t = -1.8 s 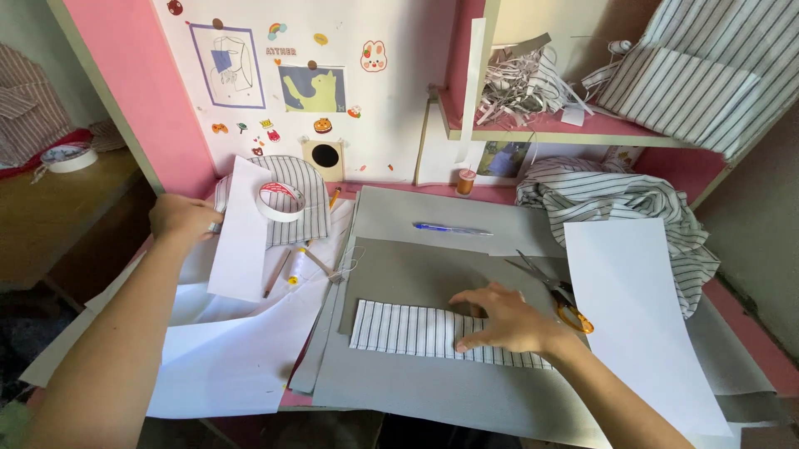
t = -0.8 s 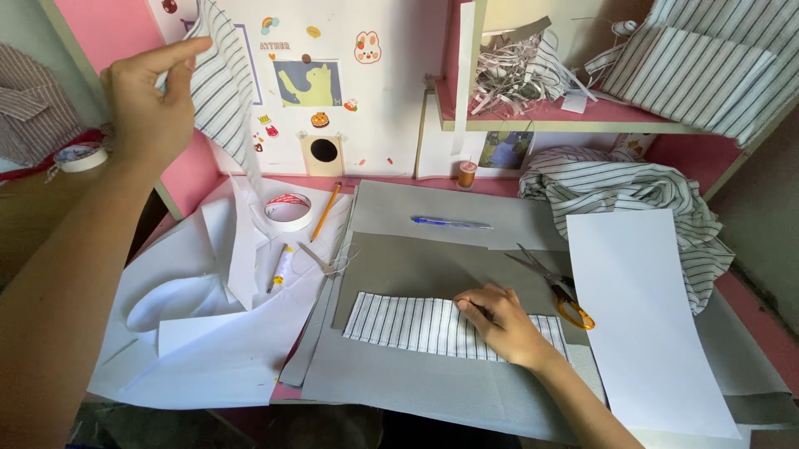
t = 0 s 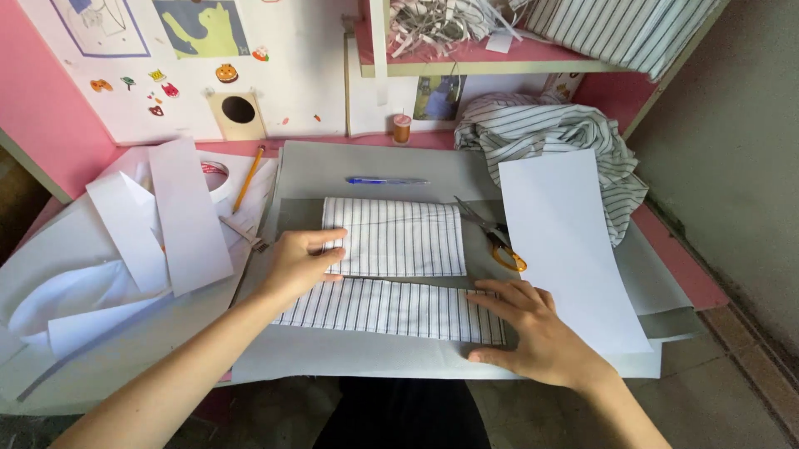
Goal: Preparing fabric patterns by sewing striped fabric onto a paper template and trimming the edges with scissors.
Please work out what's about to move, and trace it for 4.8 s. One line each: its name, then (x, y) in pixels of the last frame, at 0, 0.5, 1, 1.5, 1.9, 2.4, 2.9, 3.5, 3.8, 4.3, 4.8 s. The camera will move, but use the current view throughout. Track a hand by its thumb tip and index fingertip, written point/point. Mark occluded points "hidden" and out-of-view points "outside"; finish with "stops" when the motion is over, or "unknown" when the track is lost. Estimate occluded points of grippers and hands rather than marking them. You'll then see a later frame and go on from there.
arch-shaped striped fabric piece: (395, 237) (405, 167) (396, 227) stops
left hand: (346, 253)/(346, 231) (364, 198)/(365, 142) (330, 264)/(361, 230) (325, 312)/(323, 264) (304, 289)/(310, 289) (300, 281)/(302, 270) (299, 283)/(295, 275) (306, 281)/(305, 279) (307, 280)/(305, 277) (306, 281)/(308, 274) (306, 288)/(308, 288)
right hand: (472, 360)/(464, 299) (482, 358)/(473, 306) (508, 331)/(485, 330) (520, 341)/(488, 341) (522, 338)/(491, 325) (475, 339)/(474, 313) (475, 327)/(477, 320) (491, 302)/(502, 284) (495, 301)/(504, 281) (483, 306)/(465, 283) (468, 297)/(470, 291)

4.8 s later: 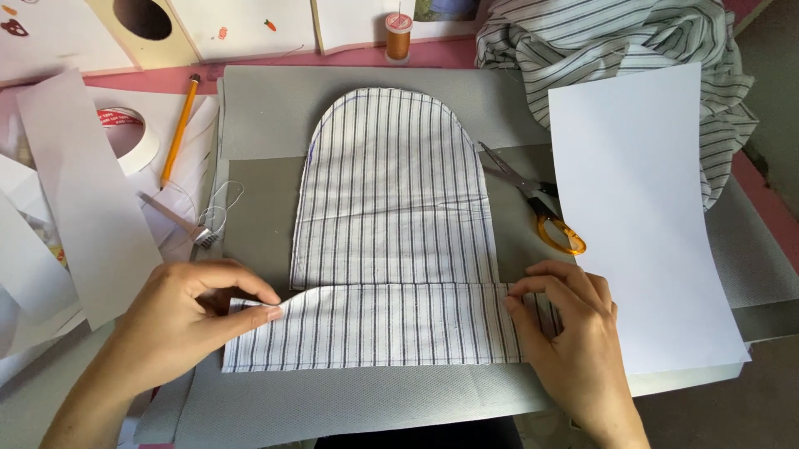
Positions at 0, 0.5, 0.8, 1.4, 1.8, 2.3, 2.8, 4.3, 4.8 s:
rectangular striped fabric strip: (390, 326) (396, 319) (397, 322) (397, 324) (401, 322) (409, 321) (405, 322) (393, 315) (393, 315)
thin white sewing thread: hidden hidden hidden hidden hidden hidden hidden (498, 179) (488, 197)
left hand: (274, 312)/(277, 311) (196, 284)/(218, 277) (115, 187)/(144, 178) (20, 229)/(55, 250) outside outside outside (259, 66)/(279, 75) outside/(393, 21)
right hand: (511, 307)/(514, 296) (511, 315)/(509, 308) (516, 318)/(510, 313) (518, 313)/(512, 307) (516, 308)/(509, 294) (516, 296)/(510, 284) (511, 293)/(507, 286) (509, 186)/(486, 196) (470, 213)/(467, 213)

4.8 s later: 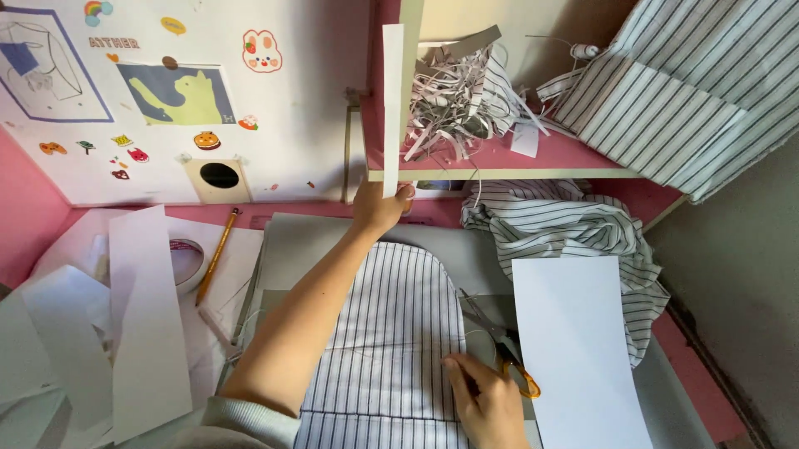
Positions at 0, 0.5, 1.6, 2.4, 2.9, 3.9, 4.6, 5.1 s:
thin white sewing thread: (462, 352) (463, 356) (404, 333) (400, 350) (400, 353) (400, 359) stops
sewing needle: hidden (409, 186) (370, 318) (378, 324) stops
left hand: (407, 188)/(402, 209) (403, 185)/(410, 191) (368, 324)/(369, 303) (371, 330)/(376, 308) stops
right hand: (448, 364)/(446, 361) (448, 372)/(447, 359) (392, 318)/(384, 314) (386, 324)/(381, 335) stops

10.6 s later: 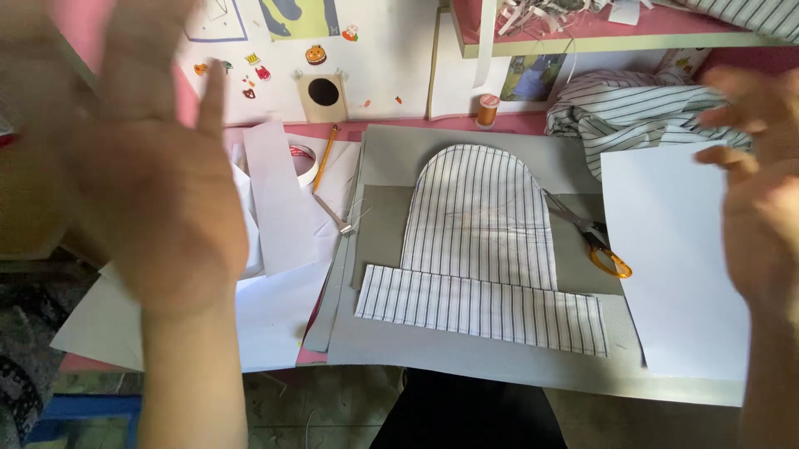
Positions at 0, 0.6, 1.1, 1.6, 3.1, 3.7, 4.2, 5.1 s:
rectangular striped fabric strip: (479, 308) (479, 308) (479, 308) (479, 308) (479, 308) (479, 308) (473, 308) (432, 290)
thin white sewing thread: (518, 227) (518, 227) (474, 222) (510, 207) (632, 302) (690, 317) (702, 330) (750, 379)
sewing needle: hidden hidden (470, 205) (496, 176) (795, 255) hidden hidden (640, 268)
left hand: (73, 132)/(51, 69) (395, 221)/(388, 224) (425, 249)/(425, 255) (383, 272)/(389, 262) (467, 265)/(455, 303) (538, 347)/(541, 316) (581, 373)/(583, 311) (540, 263)/(579, 230)
right hand: (742, 173)/(739, 100) (544, 214)/(533, 198) (472, 210)/(473, 205) (505, 172)/(500, 177) outside outside unknown

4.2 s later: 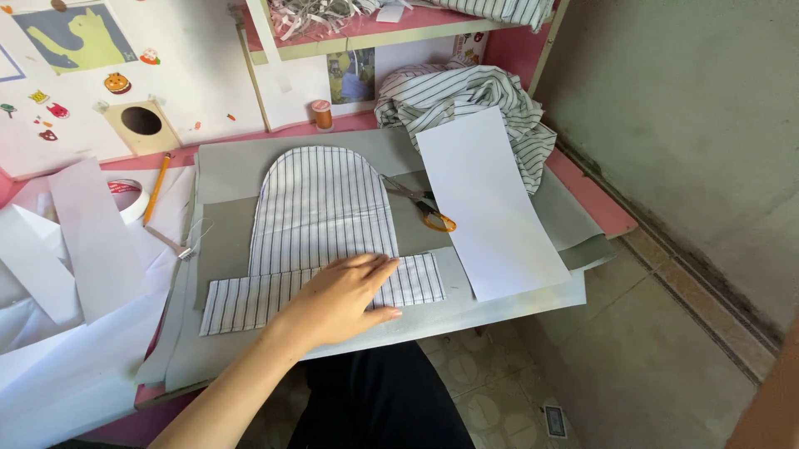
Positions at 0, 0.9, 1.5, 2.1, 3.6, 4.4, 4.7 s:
rectangular striped fabric strip: (325, 292) (282, 287) (309, 284) (307, 289) (310, 286) (315, 276) (315, 278)
thin white sewing thread: (520, 260) (506, 279) (493, 272) (485, 271) stops
sewing needle: hidden (437, 216) (409, 225) (388, 228) (389, 233) stops
left hand: (398, 314)/(398, 262) (355, 232)/(377, 194) (380, 234)/(384, 233) (375, 222)/(380, 225) (381, 233)/(386, 229) (377, 223)/(381, 229) (381, 225)/(386, 232)

